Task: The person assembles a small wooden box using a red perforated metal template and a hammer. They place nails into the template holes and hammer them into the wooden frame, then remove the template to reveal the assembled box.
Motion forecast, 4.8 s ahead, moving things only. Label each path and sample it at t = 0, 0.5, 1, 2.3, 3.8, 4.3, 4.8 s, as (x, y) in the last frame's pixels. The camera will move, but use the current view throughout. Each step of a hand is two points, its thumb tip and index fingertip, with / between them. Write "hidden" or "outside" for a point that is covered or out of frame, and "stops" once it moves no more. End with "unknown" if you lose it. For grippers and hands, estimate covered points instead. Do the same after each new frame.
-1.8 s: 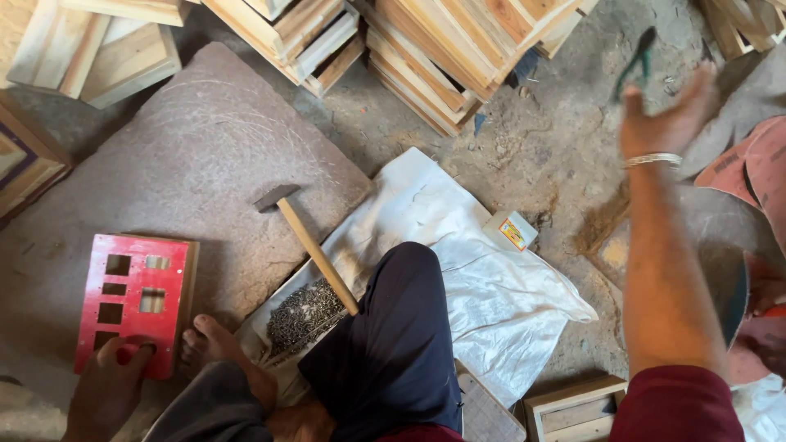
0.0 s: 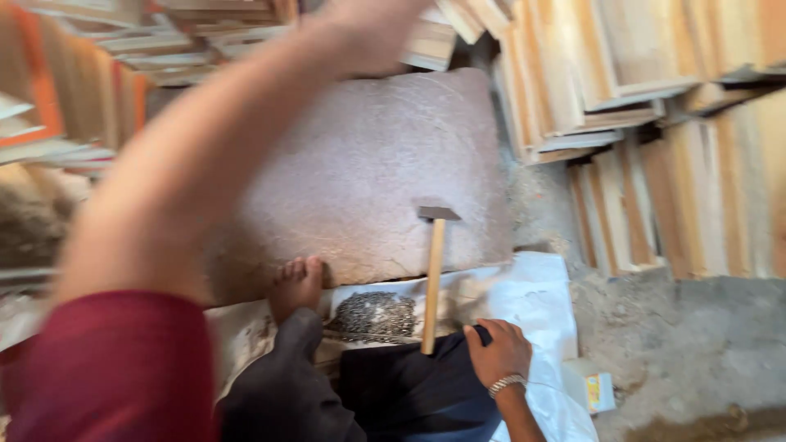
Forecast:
wooden-handled hammer: (435, 273) (435, 273) (435, 273) (561, 298) (378, 252) (431, 252) (416, 263)
open wooden box frame: (583, 55) (634, 72) (292, 202) (296, 191) (386, 164) (335, 194) (335, 194)
left hand: (400, 47)/outside (613, 49)/(588, 54) (327, 240)/(327, 220) (285, 190)/(285, 179) (326, 201)/(310, 184) (231, 307)/(227, 310) outside
right hand: (467, 328)/(479, 323) (469, 325)/(478, 323) (471, 320)/(479, 317) (461, 293)/(545, 301) (373, 311)/(394, 271) (398, 285)/(415, 246) (336, 302)/(343, 263)

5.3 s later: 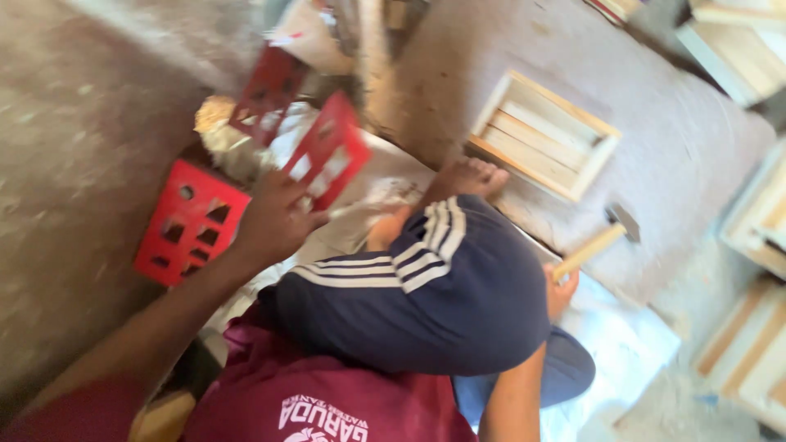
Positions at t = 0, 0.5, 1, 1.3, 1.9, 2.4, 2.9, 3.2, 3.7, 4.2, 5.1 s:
wooden-handled hammer: (593, 248) (592, 242) (611, 217) (611, 217) (611, 217) (611, 217) (611, 217) (611, 217) (611, 217) (611, 217) (614, 235)
red perforated template: (327, 153) (562, 113) (556, 123) (556, 122) (553, 126) (555, 129) (551, 129) stops
left hand: (323, 225)/(315, 198) (530, 160)/(544, 147) (495, 101)/(497, 88) (513, 75)/(507, 74) (515, 77)/(507, 79) (501, 90)/(495, 94) (505, 100)/(495, 102) (518, 141)/(521, 131) (483, 257)/(480, 255) (530, 238)/(533, 235) (592, 118)/(603, 114)
right hand: (548, 266)/(573, 260) (556, 260)/(595, 259) (561, 198)/(582, 172) (561, 194)/(580, 169) (557, 194)/(574, 177) (580, 179)/(604, 172) (574, 179)/(591, 167) (590, 219)/(628, 214) (562, 280)/(599, 284) (564, 276)/(594, 279) (569, 268)/(578, 262)

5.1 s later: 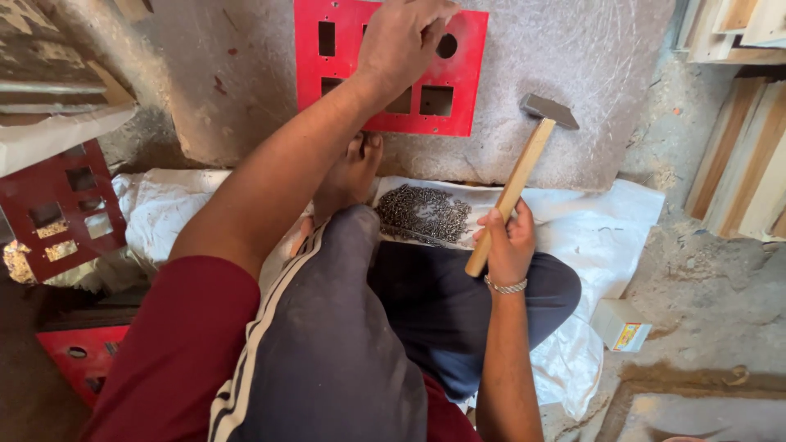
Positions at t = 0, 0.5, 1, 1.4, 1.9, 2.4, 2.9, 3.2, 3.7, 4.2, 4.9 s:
wooden-handled hammer: (521, 176) (507, 145) (465, 103) (465, 97) (474, 93) (477, 90) (476, 96) (462, 97) (461, 101) (484, 144) (510, 191)
left hand: (442, 17)/(453, 5) (443, 21)/(451, 8) (450, 18)/outside (451, 16)/outside (451, 16)/outside (450, 17)/outside (449, 17)/outside (450, 19)/outside (449, 16)/outside (435, 16)/outside (449, 44)/outside
right hand: (495, 210)/(506, 193) (479, 205)/(523, 172) (461, 166)/(491, 123) (461, 164)/(493, 121) (466, 164)/(500, 123) (468, 160)/(501, 121) (467, 165)/(501, 123) (458, 162)/(488, 120) (465, 165)/(494, 122) (460, 152)/(488, 112) (492, 214)/(543, 186)

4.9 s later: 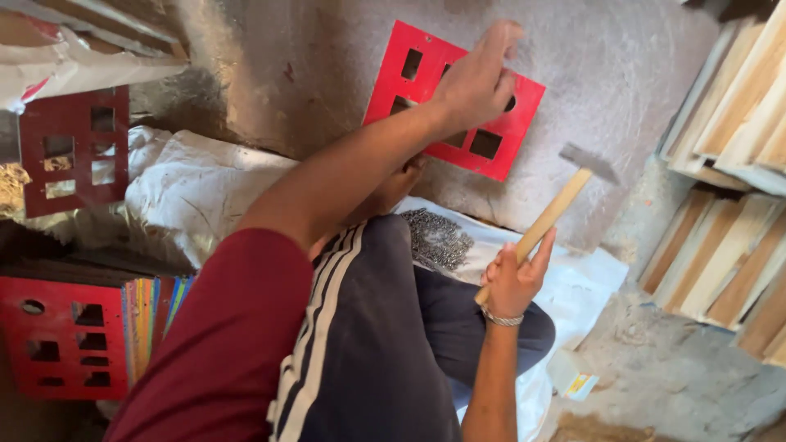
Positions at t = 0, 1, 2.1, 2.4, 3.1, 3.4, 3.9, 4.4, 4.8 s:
wooden-handled hammer: (548, 221) (542, 221) (506, 188) (490, 122) (464, 97) (507, 108) (484, 89) (461, 230) (551, 139)
red perforated template: (453, 101) (453, 101) (453, 101) (453, 101) (453, 101) (453, 101) (453, 101) (452, 101) (458, 84)
left hand: (509, 83)/(518, 42) (460, 183)/(465, 179) (438, 40)/(438, 35) (432, 34)/(433, 22) (431, 33)/(426, 19) (424, 32)/(418, 3) (402, 28)/outside (426, 34)/(418, 31) (433, 121)/(427, 120)
right hand: (512, 240)/(561, 223) (522, 243)/(547, 225) (473, 232)/(510, 207) (459, 183)/(492, 150) (453, 163)/(480, 124) (489, 182)/(519, 150) (451, 159)/(481, 125) (436, 273)/(469, 245) (516, 182)/(561, 149)

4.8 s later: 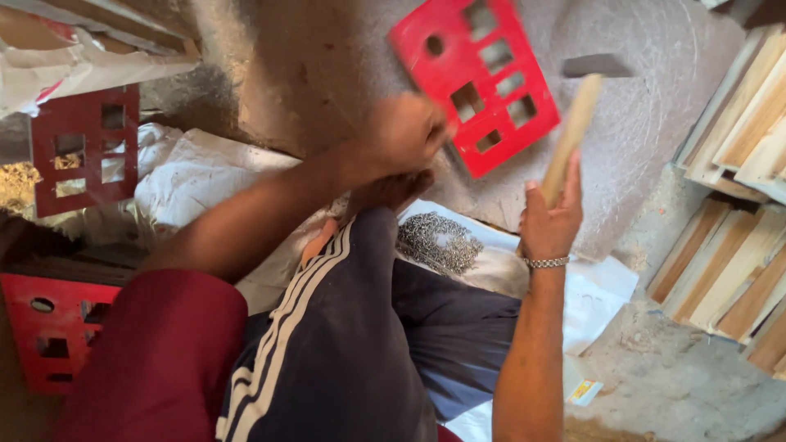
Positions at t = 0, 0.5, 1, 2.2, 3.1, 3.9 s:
wooden-handled hammer: (569, 141) (526, 240) (521, 243) (521, 238) (520, 235) (536, 195)
red perforated template: (474, 80) (468, 96) (460, 97) stops
left hand: (445, 117)/(439, 116) (492, 66)/(478, 45) (438, 251)/(444, 248) (422, 252)/(419, 248) (523, 68)/(536, 61) (523, 75)/(530, 77)
right hand: (529, 185)/(579, 152) (489, 263)/(531, 244) (496, 261)/(527, 241) (495, 261)/(525, 242) (495, 258)/(526, 237) (492, 240)/(534, 216)

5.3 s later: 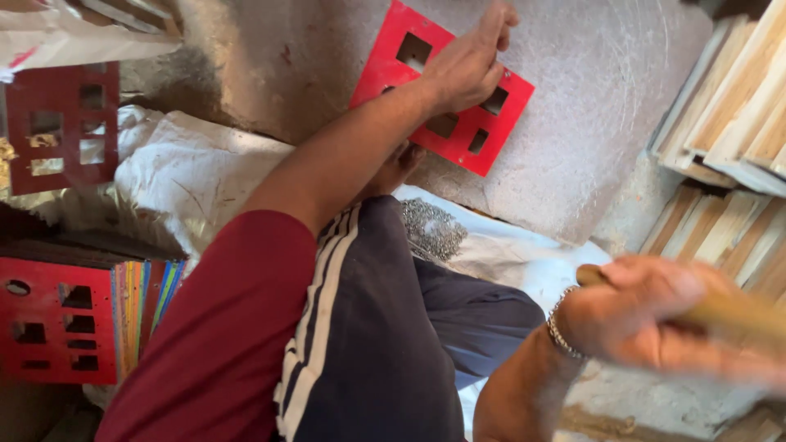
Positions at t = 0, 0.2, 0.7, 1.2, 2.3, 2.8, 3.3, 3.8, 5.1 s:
wooden-handled hammer: (731, 313) (652, 250) (543, 163) (514, 232) (515, 224) (517, 217) (487, 171) (464, 89) (450, 76)
left hand: (491, 62)/(508, 19) (487, 58)/(504, 16) (490, 61)/(501, 28) (419, 252)/(419, 245) (446, 160)/(462, 153) (427, 11)/(431, 3) (428, 24)/(427, 19) (422, 13)/outside (388, 12)/outside
right hand: (633, 246)/(717, 262) (492, 178)/(529, 149) (491, 207)/(533, 186) (490, 257)/(517, 235) (492, 248)/(519, 226) (490, 242)/(519, 220) (454, 225)/(494, 197) (443, 158)/(473, 117) (434, 145)/(457, 102)

